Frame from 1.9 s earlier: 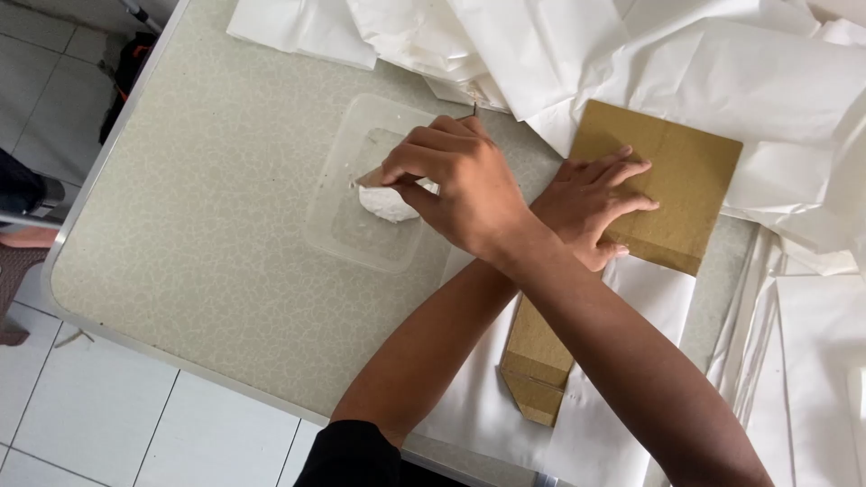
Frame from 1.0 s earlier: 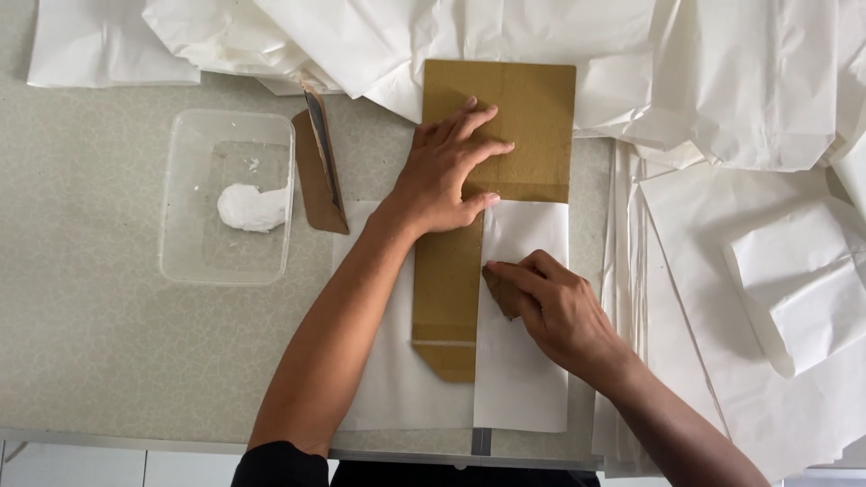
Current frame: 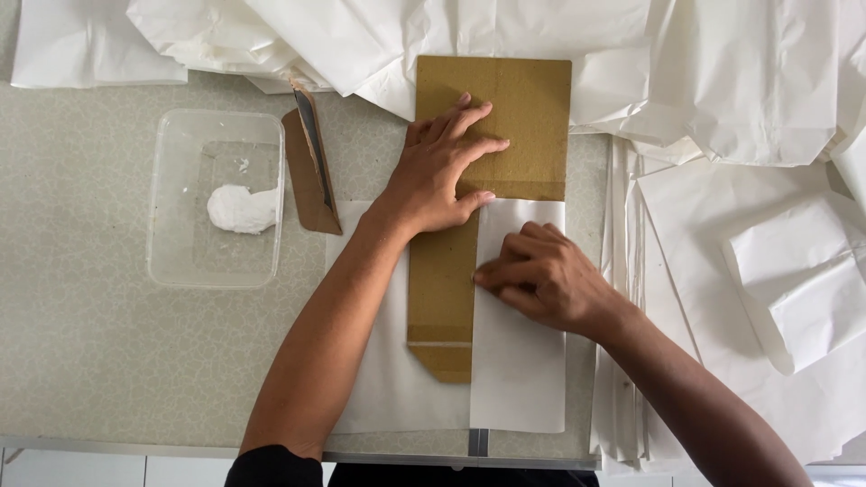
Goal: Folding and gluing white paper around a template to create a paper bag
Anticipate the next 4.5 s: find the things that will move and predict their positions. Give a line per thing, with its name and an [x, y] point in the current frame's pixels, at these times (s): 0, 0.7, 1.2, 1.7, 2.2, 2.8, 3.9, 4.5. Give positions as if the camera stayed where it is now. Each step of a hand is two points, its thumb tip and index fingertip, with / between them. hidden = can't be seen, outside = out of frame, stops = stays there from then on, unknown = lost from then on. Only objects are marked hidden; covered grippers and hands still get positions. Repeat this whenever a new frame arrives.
small rounded cardboard glue spreader: [490, 277] [490, 313] [488, 382] [490, 335] [493, 250] [494, 236] [484, 384] [481, 415]
right hand: [489, 283]/[483, 287] [491, 311]/[479, 319] [490, 392]/[484, 401] [488, 340]/[479, 350] [496, 248]/[486, 252] [501, 233]/[485, 234] [480, 395]/[478, 397] [478, 425]/[478, 432]

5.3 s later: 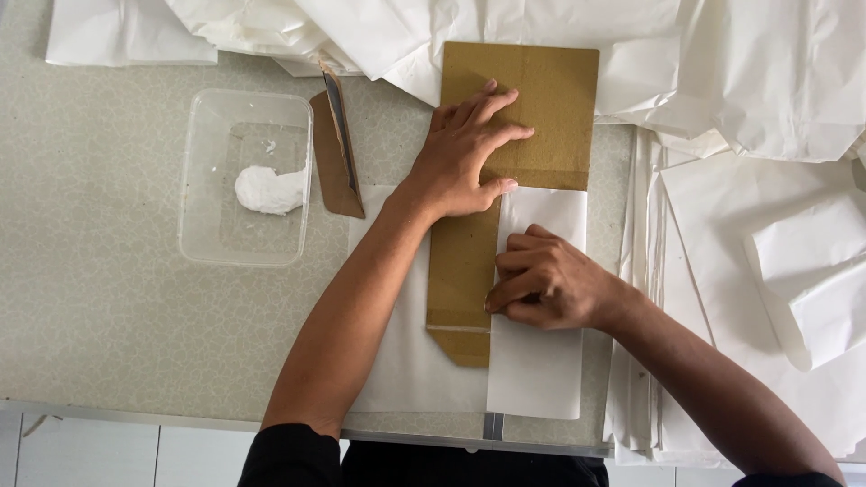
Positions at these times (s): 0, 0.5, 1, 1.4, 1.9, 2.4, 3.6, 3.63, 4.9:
small rounded cardboard glue spreader: [503, 300] [499, 370] [515, 341] [507, 372] [509, 323] [499, 375] [507, 389] [508, 367] [526, 232]
right hand: [496, 299]/[492, 311] [494, 383]/[492, 386] [516, 335]/[501, 345] [502, 379]/[499, 388] [507, 321]/[495, 326] [493, 392]/[491, 394] [499, 396]/[497, 403] [502, 375]/[498, 385] [525, 232]/[519, 225]

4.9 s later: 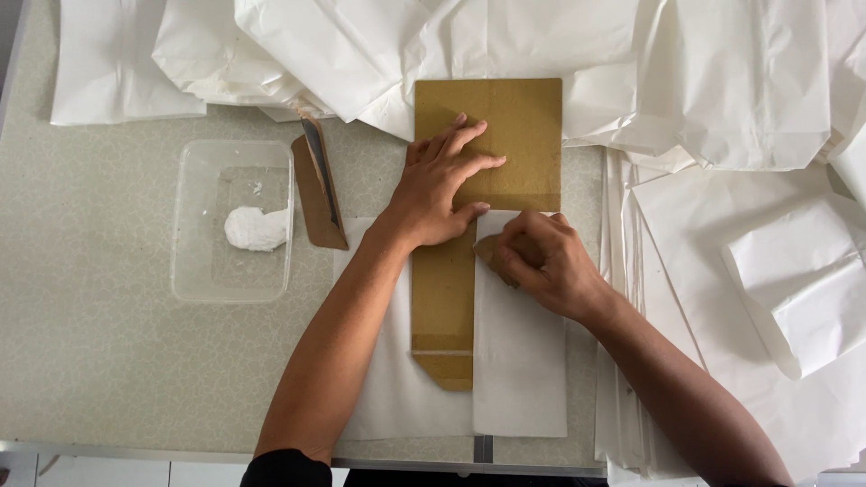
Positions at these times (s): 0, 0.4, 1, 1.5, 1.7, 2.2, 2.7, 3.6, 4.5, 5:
small rounded cardboard glue spreader: [503, 254] [380, 255] [231, 290] stops
white paper sheet for the bag: [494, 325] [494, 325] [494, 325] [494, 325] [475, 334] [384, 344] [450, 336] [493, 329] stops
left hand: [485, 211]/[500, 167] [482, 176]/[482, 182] [471, 159]/[488, 148] [313, 67]/[357, 51] [307, 65]/[333, 57] [365, 90]/[379, 91] [433, 246]/[460, 224] [462, 227]/[455, 231] [472, 217]/[459, 218] [475, 215]/[465, 212]
right hand: [503, 254]/[497, 248] [399, 264]/[386, 262] [246, 304]/[255, 317] [370, 241]/[371, 248] [376, 272]/[365, 213] [399, 259]/[386, 244] [483, 225]/[474, 226] [527, 227]/[534, 214] [509, 228]/[530, 214] [510, 227]/[533, 213]

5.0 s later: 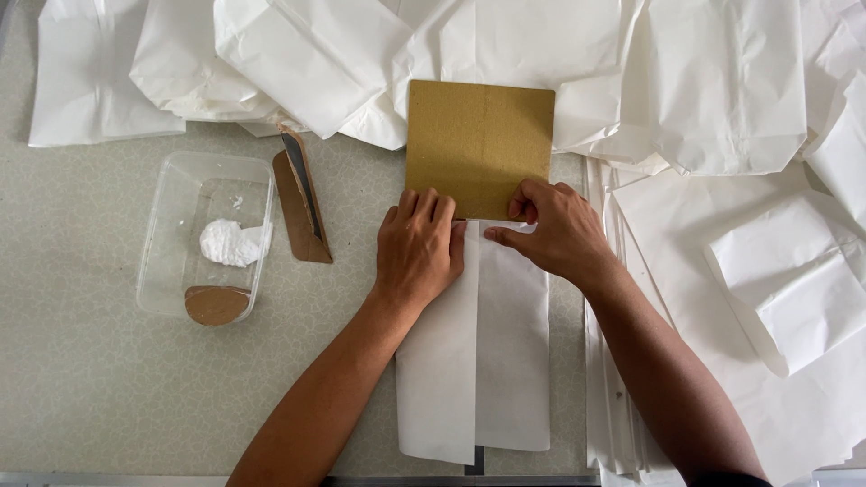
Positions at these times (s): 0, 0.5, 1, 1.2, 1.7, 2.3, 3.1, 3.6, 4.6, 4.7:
small rounded cardboard glue spreader: [216, 304] [216, 304] [216, 304] [216, 304] [216, 304] [216, 304] [216, 304] [216, 304] [183, 295] [176, 282]
left hand: [459, 223]/[449, 221] [457, 249]/[458, 258] [467, 266]/[470, 236] [461, 252]/[466, 237] [474, 229]/[460, 232] [483, 230]/[468, 225] [484, 211]/[476, 208] [484, 214]/[475, 208] [488, 214]/[482, 204] [488, 216]/[482, 204]
right hand: [495, 234]/[518, 219] [495, 234]/[518, 219] [495, 231]/[517, 220] [481, 243]/[506, 229] [478, 309]/[496, 273] [470, 311]/[489, 304] [468, 439]/[492, 382] [459, 429]/[484, 377] [215, 306]/[201, 302] [206, 286]/[189, 285]

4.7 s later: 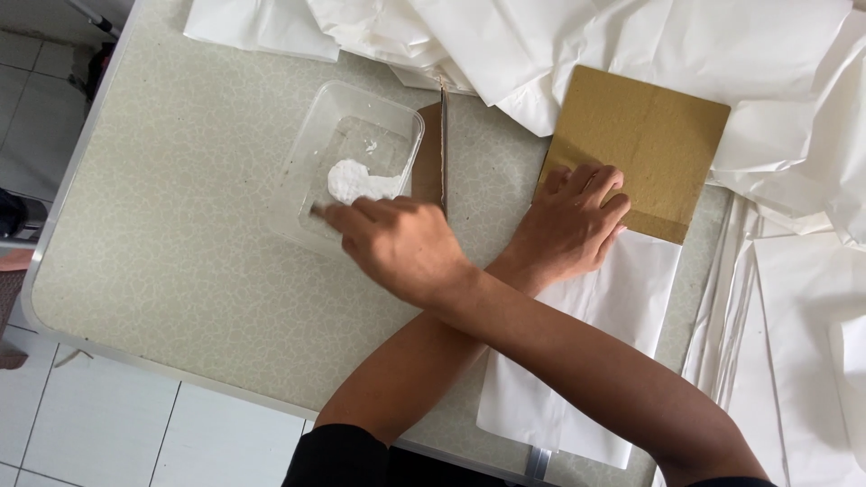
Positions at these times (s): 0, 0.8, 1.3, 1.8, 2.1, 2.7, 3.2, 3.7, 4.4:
small rounded cardboard glue spreader: [323, 212] [601, 227] [621, 389] [597, 409] [606, 376] [655, 298] [631, 237] [625, 231] [630, 237]
left hand: [613, 229]/[612, 215] [600, 215]/[614, 196] [609, 224]/[603, 220] [609, 226]/[604, 220] [609, 226]/[603, 220] [579, 222]/[603, 216] [570, 221]/[605, 193] stops
right hand: [346, 224]/[329, 219] [636, 227]/[638, 216] [594, 395]/[597, 387] [579, 411]/[578, 409] [617, 391]/[615, 403] [667, 299]/[667, 296] [645, 249]/[630, 263] [626, 246]/[624, 256] [621, 254]/[612, 257]

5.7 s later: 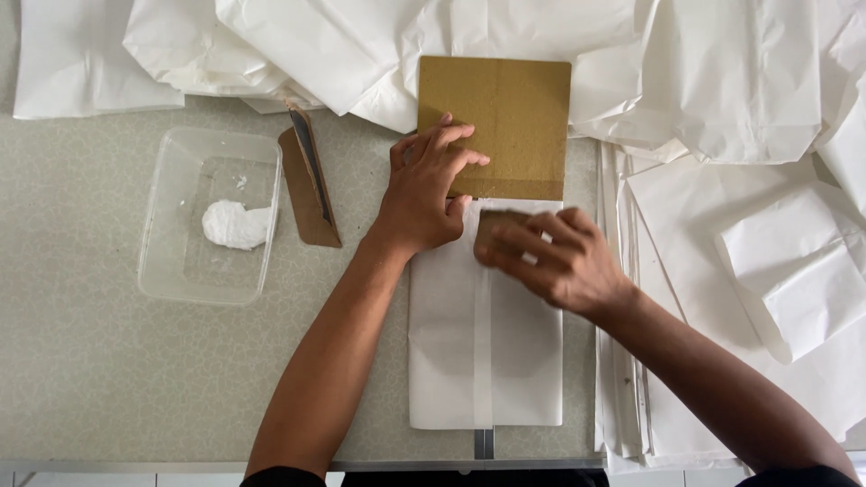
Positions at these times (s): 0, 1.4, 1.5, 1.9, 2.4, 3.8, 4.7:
small rounded cardboard glue spreader: [501, 233] [504, 363] [499, 344] [494, 422] [496, 387] [498, 356] [171, 269]
right hand: [502, 251]/[493, 255] [497, 380]/[499, 390] [498, 357]/[479, 364] [488, 446]/[494, 445] [491, 403]/[488, 411] [488, 378]/[485, 388] [208, 260]/[199, 271]

